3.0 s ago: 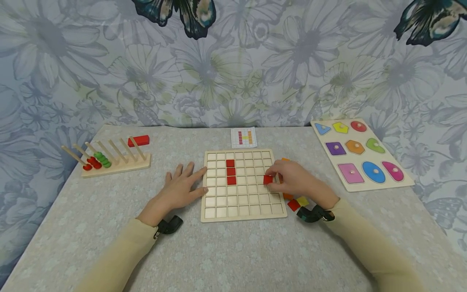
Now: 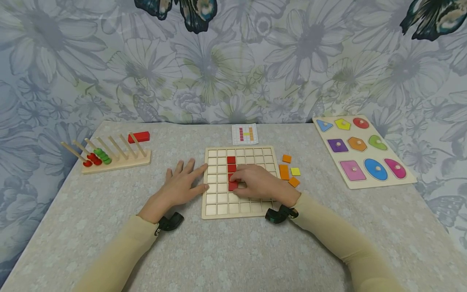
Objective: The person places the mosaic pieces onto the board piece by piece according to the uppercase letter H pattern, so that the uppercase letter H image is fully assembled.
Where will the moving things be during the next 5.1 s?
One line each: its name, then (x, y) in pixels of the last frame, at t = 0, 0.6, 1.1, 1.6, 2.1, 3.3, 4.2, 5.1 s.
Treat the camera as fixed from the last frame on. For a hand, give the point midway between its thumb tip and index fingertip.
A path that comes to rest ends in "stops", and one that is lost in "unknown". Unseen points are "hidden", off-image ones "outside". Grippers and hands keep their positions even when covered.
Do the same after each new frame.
right hand: (227, 188) (226, 187) (226, 187) (230, 183) (256, 171) (296, 188) (287, 203) (289, 201)

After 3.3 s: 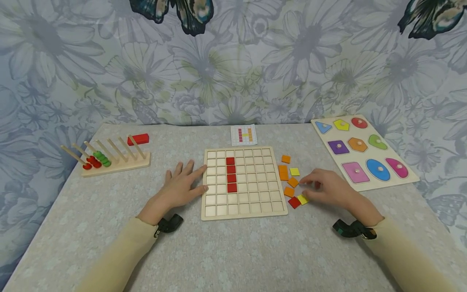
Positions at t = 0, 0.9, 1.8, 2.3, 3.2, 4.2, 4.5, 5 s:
red square tile: (294, 203) (294, 201) (294, 199) (295, 200) (299, 189) (281, 177) (268, 178) (252, 181)
right hand: (296, 189) (286, 203) (289, 202) (288, 202) (293, 192) (275, 180) (263, 182) (246, 184)

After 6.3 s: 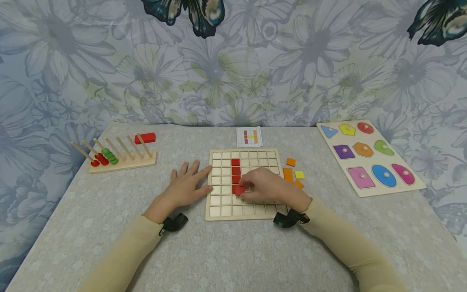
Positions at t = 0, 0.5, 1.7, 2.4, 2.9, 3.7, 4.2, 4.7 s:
red square tile: (239, 190) (239, 192) (237, 198) stops
right hand: (235, 193) (234, 195) (233, 199) (233, 200) (236, 195) (281, 172) (295, 171) (297, 174)

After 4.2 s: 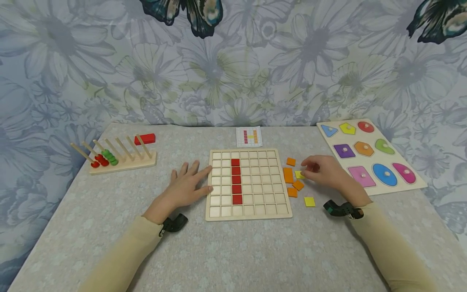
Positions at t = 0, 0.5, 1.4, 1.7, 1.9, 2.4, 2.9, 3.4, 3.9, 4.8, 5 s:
yellow square tile: (300, 174) (300, 174) (300, 175) (300, 175) (299, 175) (299, 174) (299, 174) (298, 173) (298, 174) (301, 168) (299, 164)

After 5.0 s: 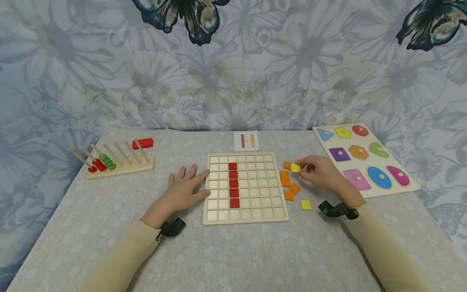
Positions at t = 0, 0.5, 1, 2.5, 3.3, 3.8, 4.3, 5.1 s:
yellow square tile: (296, 168) (279, 162) (257, 164) (244, 182) stops
right hand: (291, 169) (274, 164) (252, 165) (239, 183) (239, 183) (239, 183) (239, 182) (266, 172)

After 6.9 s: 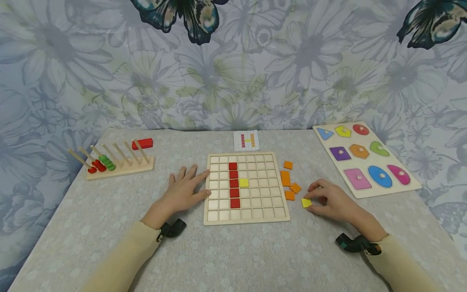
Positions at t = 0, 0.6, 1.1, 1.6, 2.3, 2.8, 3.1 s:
yellow square tile: (306, 203) (307, 197) (307, 195) (303, 188) (280, 181) (262, 180) (256, 179)
right hand: (300, 205) (300, 199) (300, 197) (297, 190) (273, 182) (256, 181) (249, 181)

